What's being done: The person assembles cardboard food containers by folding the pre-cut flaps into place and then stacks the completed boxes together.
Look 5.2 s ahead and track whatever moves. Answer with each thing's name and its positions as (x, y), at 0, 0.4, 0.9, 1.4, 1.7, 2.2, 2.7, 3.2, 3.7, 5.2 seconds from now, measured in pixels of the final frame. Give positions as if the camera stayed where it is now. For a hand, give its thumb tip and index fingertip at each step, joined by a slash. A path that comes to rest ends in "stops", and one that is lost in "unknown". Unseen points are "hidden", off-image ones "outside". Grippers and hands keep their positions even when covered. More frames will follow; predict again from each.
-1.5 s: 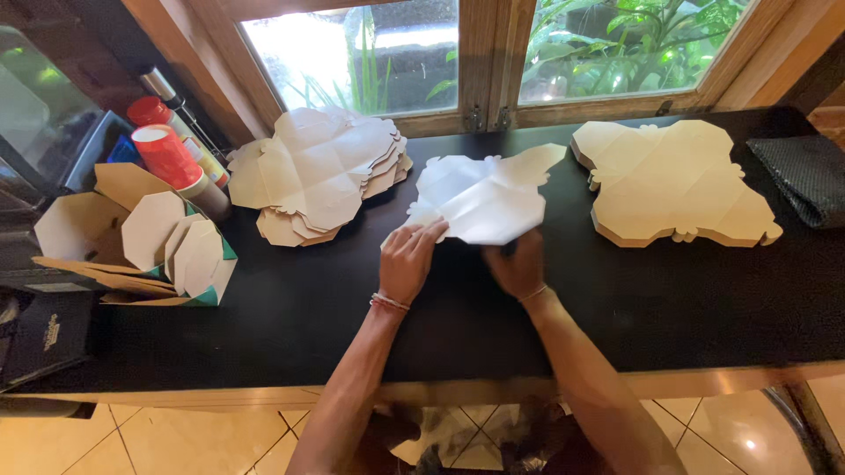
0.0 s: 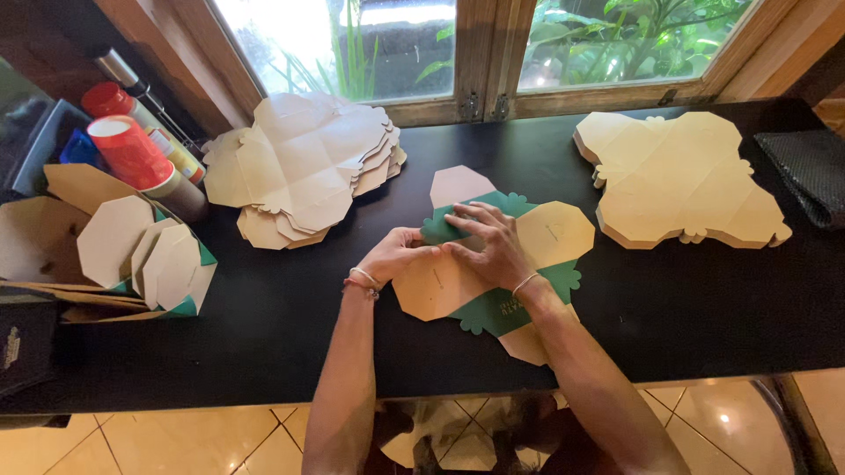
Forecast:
green and tan cardboard food box: (499, 264) (499, 255) (486, 216) (474, 210) (460, 198) (467, 186) (475, 184) (481, 179) (488, 226) (502, 304)
left hand: (442, 252)/(446, 245) (451, 241)/(455, 235) (443, 197)/(440, 189) (444, 169)/(440, 171) (441, 150)/(440, 154) (443, 140)/(414, 98) (446, 127)/(444, 110) (452, 116)/(452, 111) (468, 144)/(467, 125) (434, 248)/(434, 221)
right hand: (447, 246)/(443, 217) (449, 236)/(444, 214) (445, 189)/(445, 152) (438, 176)/(435, 113) (438, 156)/(433, 120) (457, 138)/(456, 134) (481, 120)/(475, 126) (484, 113)/(498, 81) (492, 149)/(481, 154) (474, 237)/(483, 208)

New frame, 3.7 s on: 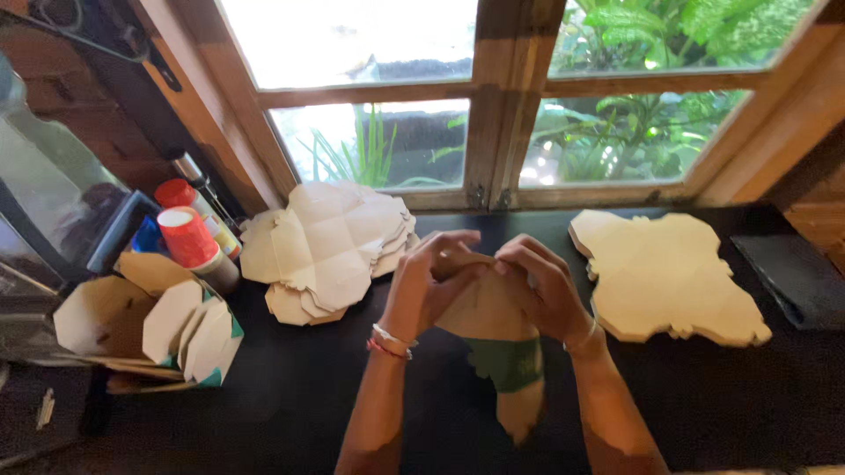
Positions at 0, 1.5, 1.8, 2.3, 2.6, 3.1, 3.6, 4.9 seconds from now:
green and tan cardboard food box: (498, 327) (509, 400) (510, 400) (466, 417) (467, 422) (464, 417) (453, 393) (479, 364)
left hand: (482, 260)/(482, 245) (451, 344)/(451, 321) (451, 335)/(436, 304) (431, 346)/(436, 336) (436, 352)/(436, 347) (430, 353)/(435, 347) (444, 375)/(450, 353) (458, 384)/(471, 368)
right hand: (501, 261)/(492, 263) (485, 337)/(494, 312) (490, 317)/(484, 306) (488, 351)/(475, 353) (490, 377)/(479, 379) (488, 379)/(472, 368) (487, 362)/(482, 341) (455, 377)/(451, 348)

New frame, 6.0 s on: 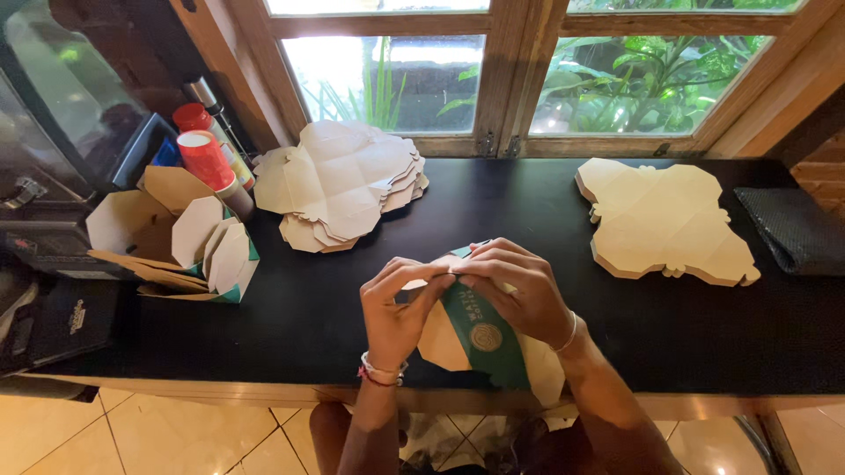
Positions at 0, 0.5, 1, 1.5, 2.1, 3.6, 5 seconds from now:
green and tan cardboard food box: (482, 321) (477, 311) (471, 316) (472, 322) (458, 286) (441, 255) (449, 263)
left hand: (453, 274)/(448, 270) (445, 269)/(442, 276) (451, 272)/(439, 278) (431, 259)/(440, 268) (434, 245)/(429, 250) (443, 280)/(460, 290) (468, 297)/(463, 262)
right hand: (460, 279)/(455, 273) (469, 262)/(474, 233) (477, 264)/(466, 253) (480, 263)/(465, 259) (468, 249)/(466, 240) (480, 289)/(481, 284) (484, 286)/(503, 246)

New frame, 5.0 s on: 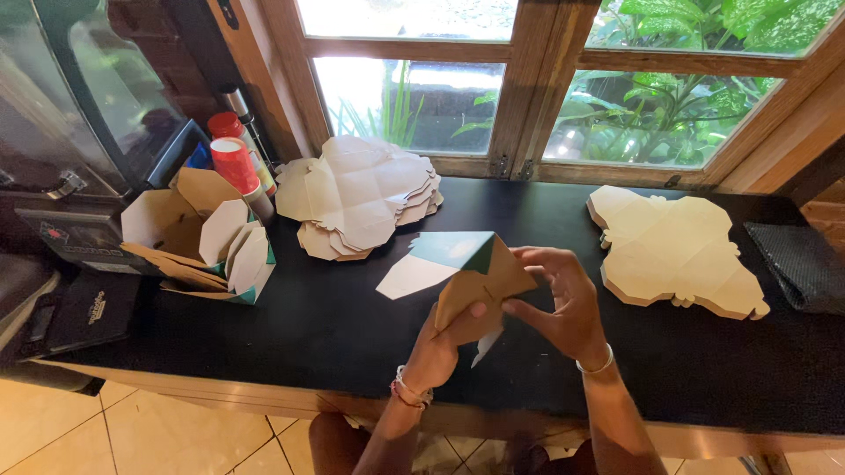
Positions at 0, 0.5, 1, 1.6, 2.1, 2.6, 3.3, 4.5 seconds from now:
green and tan cardboard food box: (469, 277) (470, 252) (491, 267) (490, 281) (494, 325) (511, 351) (509, 332) (473, 292)
left hand: (486, 311)/(482, 277) (501, 310)/(510, 301) (513, 326)/(521, 312) (466, 335)/(472, 289) (484, 312)/(493, 294) (507, 321)/(502, 329) (491, 299)/(484, 300) (464, 299)/(466, 288)
right hand: (503, 302)/(523, 263) (515, 287)/(522, 243) (545, 305)/(526, 243) (512, 322)/(528, 250) (499, 308)/(506, 268) (510, 315)/(503, 293) (540, 287)/(557, 266) (503, 330)/(510, 317)

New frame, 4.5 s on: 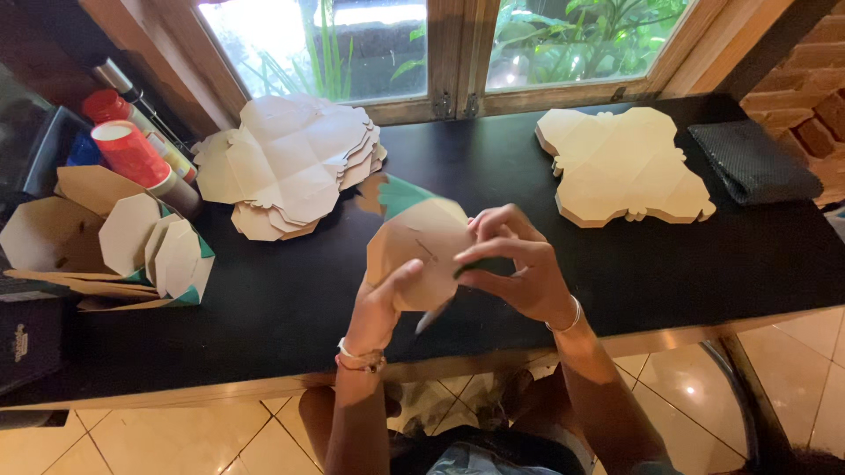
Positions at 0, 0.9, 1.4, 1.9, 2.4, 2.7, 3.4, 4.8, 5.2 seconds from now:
green and tan cardboard food box: (422, 247) (431, 244) (439, 246) (418, 248) (432, 250) (431, 254) (443, 298) (450, 287) (447, 294)
left hand: (416, 255)/(416, 243) (441, 261)/(453, 262) (436, 291)/(430, 244) (420, 266)/(422, 281) (426, 280)/(425, 237) (396, 266)/(407, 274) (420, 278)/(435, 274) (424, 256)/(421, 254) (422, 257)/(422, 259)
right hand: (457, 282)/(463, 268) (473, 260)/(475, 257) (470, 276)/(472, 198) (502, 260)/(497, 252) (479, 381)/(466, 387) (490, 371)/(471, 383) (430, 271)/(419, 241) (465, 237)/(470, 222) (455, 255)/(452, 243)

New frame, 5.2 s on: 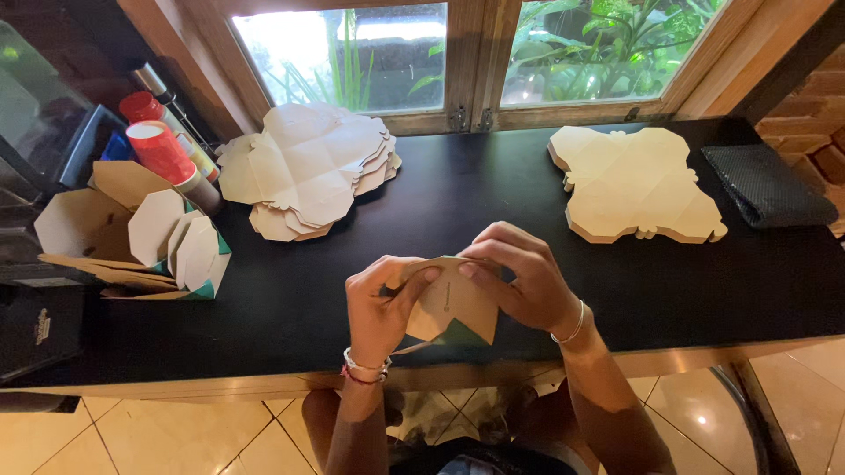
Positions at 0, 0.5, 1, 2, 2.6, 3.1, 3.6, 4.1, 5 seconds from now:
green and tan cardboard food box: (453, 303) (452, 302) (452, 307) (450, 314) (453, 323) (455, 323) (448, 303) (440, 291) (444, 279)
left hand: (430, 266)/(430, 268) (428, 260)/(429, 254) (430, 262)/(433, 261) (446, 312)/(445, 313) (435, 310)/(438, 306) (429, 309)/(433, 300) (424, 311)/(427, 299) (432, 303)/(439, 276) (429, 309)/(435, 271)
right hand: (462, 266)/(459, 254) (465, 258)/(470, 232) (458, 274)/(469, 241) (467, 278)/(462, 272) (481, 286)/(473, 294) (485, 287)/(476, 296) (480, 277)/(468, 283) (471, 263)/(474, 255) (473, 255)/(465, 207)

